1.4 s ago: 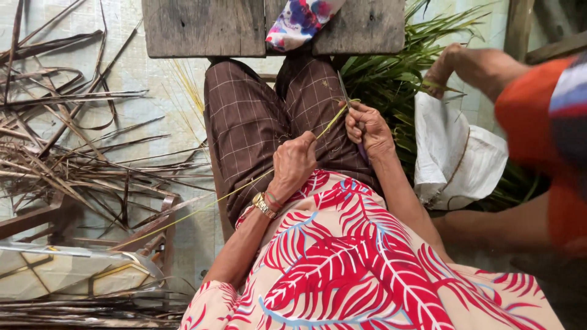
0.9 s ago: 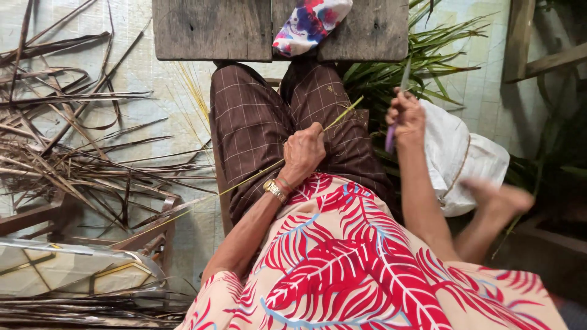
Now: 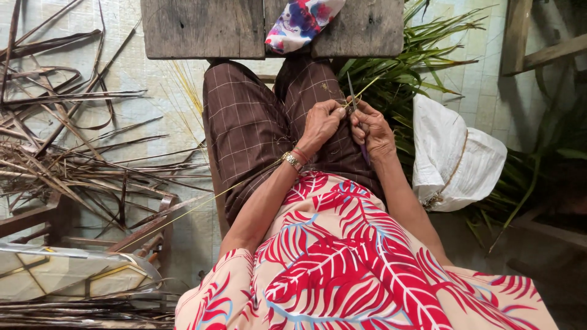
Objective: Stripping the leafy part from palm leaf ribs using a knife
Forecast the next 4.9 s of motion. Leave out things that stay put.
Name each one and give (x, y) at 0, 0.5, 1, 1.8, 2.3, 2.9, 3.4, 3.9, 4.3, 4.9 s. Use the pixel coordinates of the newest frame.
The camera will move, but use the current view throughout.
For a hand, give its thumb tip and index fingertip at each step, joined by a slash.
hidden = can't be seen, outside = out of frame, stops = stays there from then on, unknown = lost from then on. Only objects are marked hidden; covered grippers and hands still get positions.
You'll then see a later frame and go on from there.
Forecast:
purple-handled knife: (358, 119) (357, 120) (357, 117) (348, 120) (353, 118) (358, 117) (366, 117) (346, 119) (352, 117) (345, 121)
thin yellow-green palm leaf rib: (255, 175) (239, 183) (232, 190) (259, 180) (242, 189) (238, 199) (254, 187) (258, 181) (249, 184) (255, 175)
left hand: (342, 110)/(345, 114) (329, 127)/(333, 130) (323, 138)/(324, 142) (336, 119)/(337, 121) (326, 135)/(327, 138) (299, 141)/(299, 141) (322, 117)/(324, 118) (332, 121)/(331, 122) (325, 129)/(323, 132) (328, 124)/(327, 128)
right hand: (354, 110)/(350, 98) (352, 111)/(347, 100) (354, 109)/(349, 99) (343, 118)/(340, 111) (349, 113)/(348, 110) (354, 111)/(351, 108) (363, 109)/(362, 99) (344, 119)/(341, 107) (349, 114)/(348, 108) (341, 119)/(337, 112)

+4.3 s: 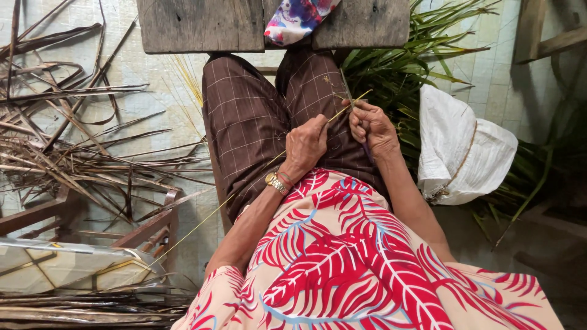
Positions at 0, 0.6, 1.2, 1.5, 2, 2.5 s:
purple-handled knife: (355, 112) (347, 116) (360, 112) (392, 105) (349, 116) (353, 119)
thin yellow-green palm leaf rib: (250, 181) (256, 172) (238, 176) (233, 183) (253, 176) (256, 173)
left hand: (327, 125)/(325, 128) (330, 119)/(328, 123) (310, 133)/(309, 139) (307, 131)/(304, 134) (331, 115)/(332, 114) (336, 122)/(338, 121)
right hand: (352, 108)/(350, 102) (343, 114)/(339, 107) (356, 103)/(354, 101) (390, 95)/(385, 91) (346, 119)/(344, 109) (349, 117)/(346, 112)

